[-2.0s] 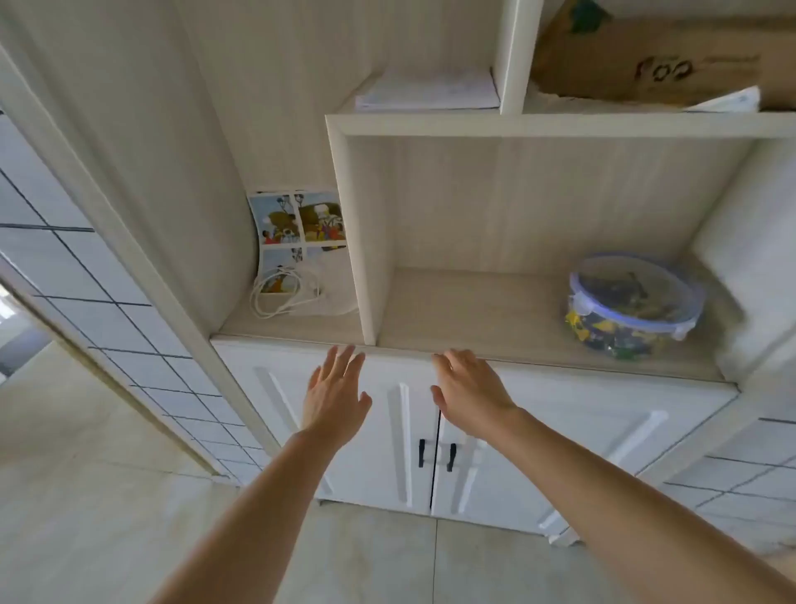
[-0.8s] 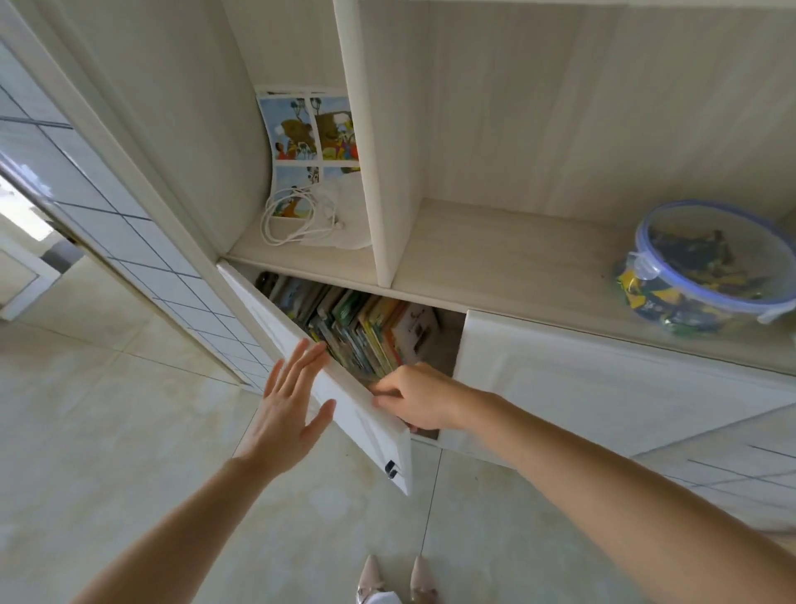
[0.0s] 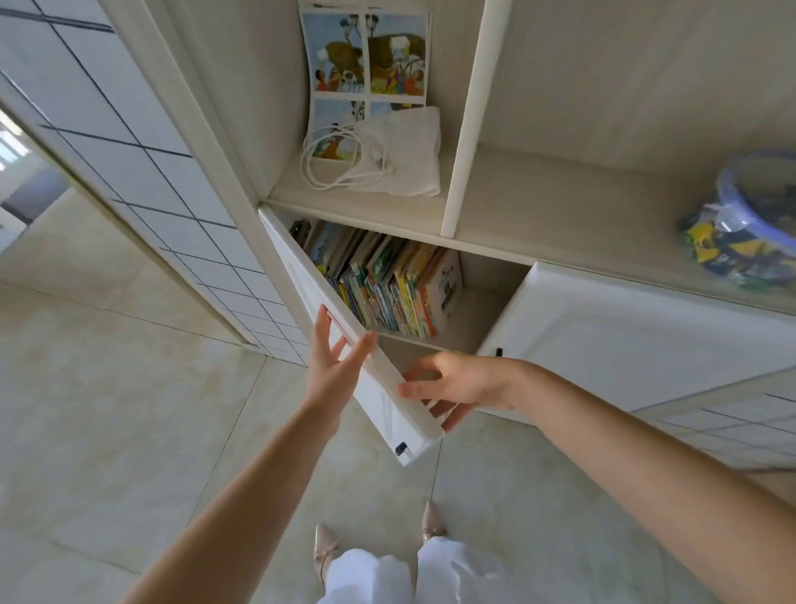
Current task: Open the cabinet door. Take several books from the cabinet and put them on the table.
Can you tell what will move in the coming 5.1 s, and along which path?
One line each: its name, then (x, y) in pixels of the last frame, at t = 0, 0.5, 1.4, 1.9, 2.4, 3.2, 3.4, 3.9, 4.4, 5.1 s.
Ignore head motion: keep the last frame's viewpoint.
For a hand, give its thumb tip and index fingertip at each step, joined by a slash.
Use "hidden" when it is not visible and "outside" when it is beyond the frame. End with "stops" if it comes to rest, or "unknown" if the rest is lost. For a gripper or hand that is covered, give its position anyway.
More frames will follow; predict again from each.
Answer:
white cabinet door with black handle: (354, 355) (309, 354) (261, 367) (236, 346) stops
stack of books with white and orange covers: (427, 289) (427, 289) (427, 289) (427, 289) (427, 289) (431, 276) (433, 274) (453, 277) (456, 281) (429, 321)
left hand: (374, 330)/(324, 302) (260, 387)/(249, 312) (150, 340)/(157, 310) (278, 316)/(287, 286) (387, 334)/(385, 312) (406, 309)/(392, 276) (409, 309)/(398, 278) (439, 318)/(425, 289) (446, 318)/(430, 304) (418, 349)/(401, 331)
right hand: (392, 394)/(401, 388) (223, 470)/(258, 407) (142, 435)/(196, 403) (382, 371)/(390, 353) (425, 296)/(429, 297) (397, 264)/(420, 270) (410, 274)/(419, 276) (429, 258)/(436, 273) (425, 288)/(432, 289) (438, 302)/(435, 307)

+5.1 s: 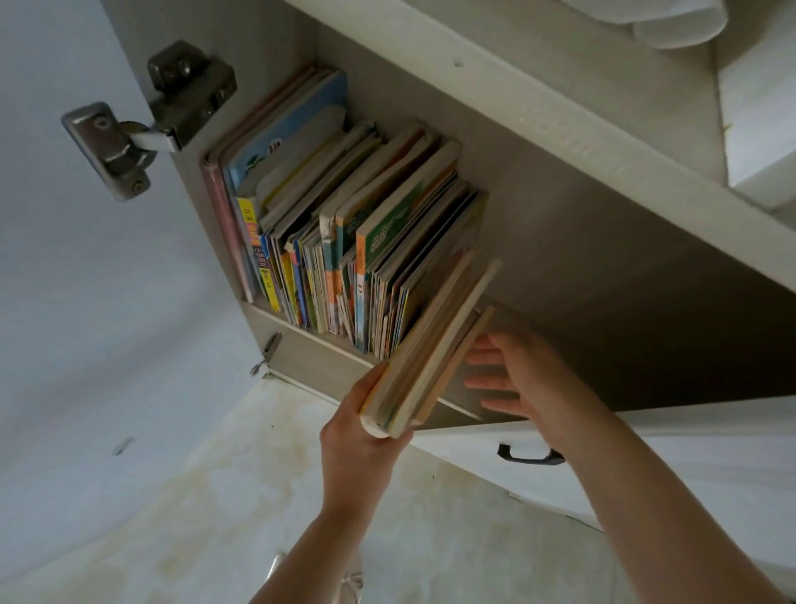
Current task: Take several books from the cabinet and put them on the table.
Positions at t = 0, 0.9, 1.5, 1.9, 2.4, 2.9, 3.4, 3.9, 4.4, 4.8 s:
stack of books with white and orange covers: (429, 349) (368, 363) (354, 488) outside hidden hidden hidden hidden hidden hidden
left hand: (418, 420)/(390, 374) (355, 426)/(335, 374) (282, 550)/(250, 463) outside unknown
right hand: (481, 338)/(468, 343) (424, 390)/(410, 336) (408, 471)/(416, 398) outside unknown

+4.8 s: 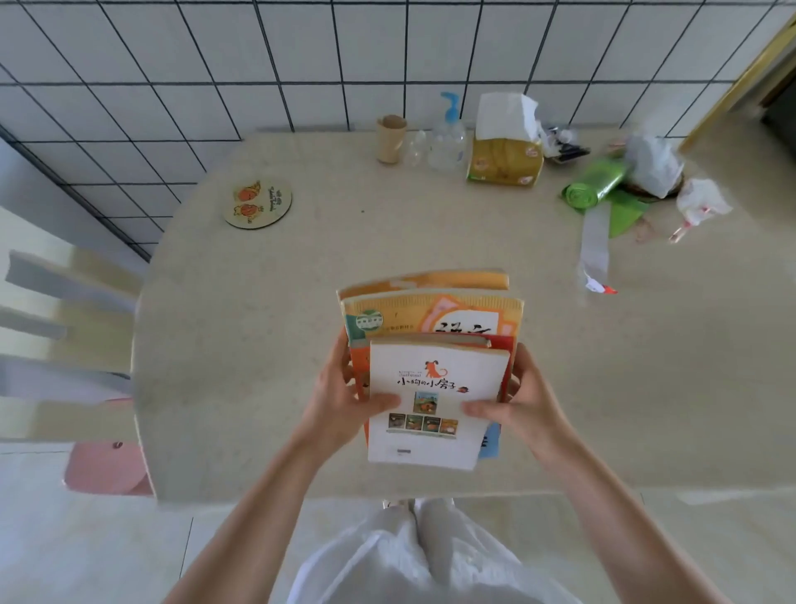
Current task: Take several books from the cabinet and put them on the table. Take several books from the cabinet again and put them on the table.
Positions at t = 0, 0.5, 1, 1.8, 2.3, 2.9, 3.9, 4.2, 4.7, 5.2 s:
stack of books with white and orange covers: (433, 380) (428, 368) (431, 383) (426, 349) (421, 320) (419, 320) (416, 321) (416, 321) hidden hidden
left hand: (396, 404)/(372, 338) (399, 404)/(367, 355) (397, 415)/(374, 347) (404, 392)/(383, 357) (404, 323)/(384, 310) (393, 330)/(375, 320) (439, 355)/(451, 340) (529, 438)/(551, 439) outside outside
right hand: (467, 417)/(483, 360) (463, 411)/(478, 369) (472, 420)/(482, 371) (465, 384)/(472, 348) (452, 319)/(457, 316) (454, 331)/(454, 316) (522, 432)/(524, 411) (586, 555)/(601, 530) outside unknown

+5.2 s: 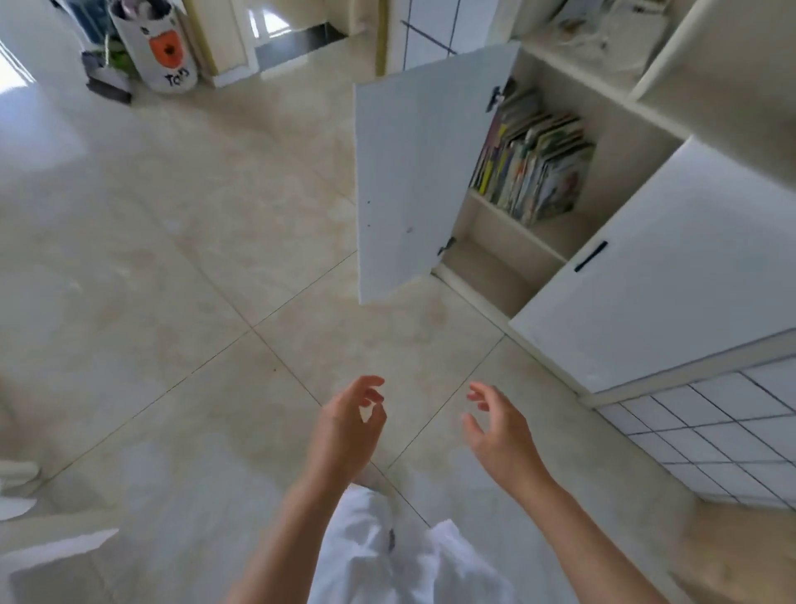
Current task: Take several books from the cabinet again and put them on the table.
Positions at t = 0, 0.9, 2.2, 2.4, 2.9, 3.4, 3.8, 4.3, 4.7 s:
stack of thin books with A Seaside Shock cover: (556, 183) (556, 183) (561, 169) (561, 170) (576, 181) (562, 197) (540, 205) (528, 217) (525, 217)
left hand: (377, 410)/(387, 389) (498, 203)/(509, 194) (542, 184)/(535, 165) (544, 182)/(538, 166) (557, 204)/(550, 187) (546, 209)/(541, 199) (517, 218)/(519, 195) (504, 217)/(504, 203) (501, 223)/(494, 220)
right hand: (465, 415)/(468, 385) (571, 216)/(574, 210) (542, 155)/(555, 169) (546, 159)/(554, 169) (557, 170)/(576, 170) (549, 183)/(562, 188) (562, 183)/(552, 193) (549, 204)/(544, 185) (546, 206)/(546, 192)

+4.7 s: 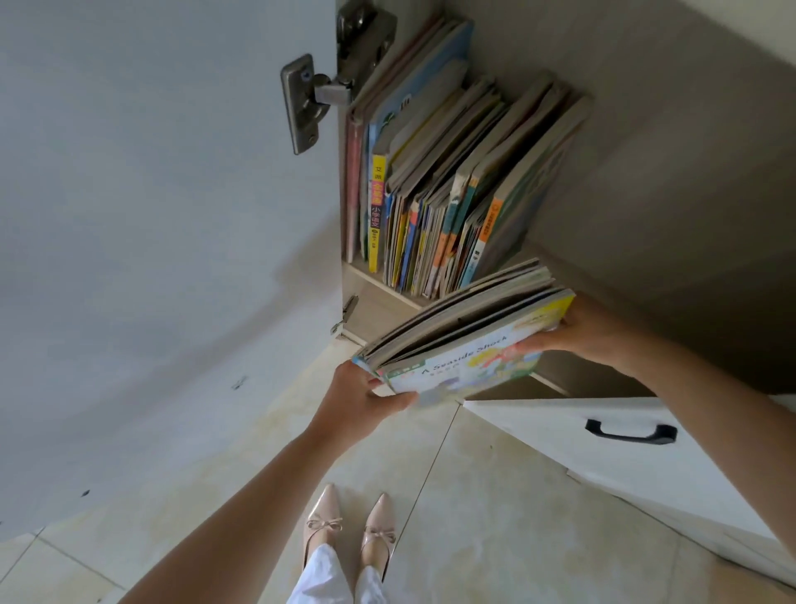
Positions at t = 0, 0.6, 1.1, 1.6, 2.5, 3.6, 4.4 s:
stack of thin books with A Seaside Shock cover: (466, 342) outside hidden hidden hidden hidden hidden
left hand: (416, 395)/(400, 380) (271, 575)/(254, 468) unknown
right hand: (516, 353)/(509, 316) (564, 495)/(526, 454) outside unknown

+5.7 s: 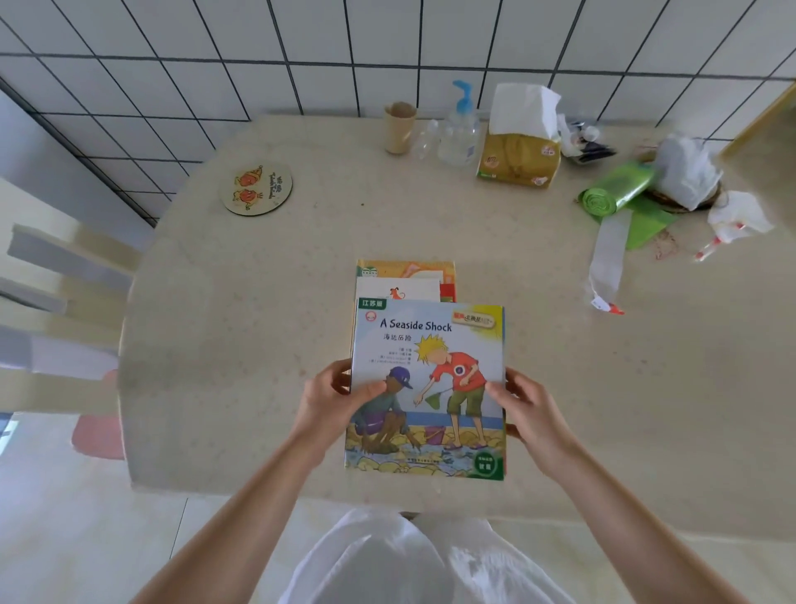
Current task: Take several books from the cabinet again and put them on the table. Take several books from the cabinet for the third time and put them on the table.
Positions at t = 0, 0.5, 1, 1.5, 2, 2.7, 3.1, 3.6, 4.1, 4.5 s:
stack of thin books with A Seaside Shock cover: (427, 389) (405, 338) (407, 346) (407, 342) (407, 331) (390, 305) (390, 305) hidden hidden hidden
left hand: (382, 385)/(369, 367) (362, 319)/(358, 320) (366, 324)/(362, 323) (378, 323)/(361, 314) (366, 327)/(350, 305) (515, 498)/(546, 472) outside outside unknown
right hand: (488, 382)/(479, 375) (454, 314)/(449, 320) (453, 323)/(448, 323) (432, 343)/(448, 315) (458, 345)/(474, 317) outside/(609, 585) outside outside unknown

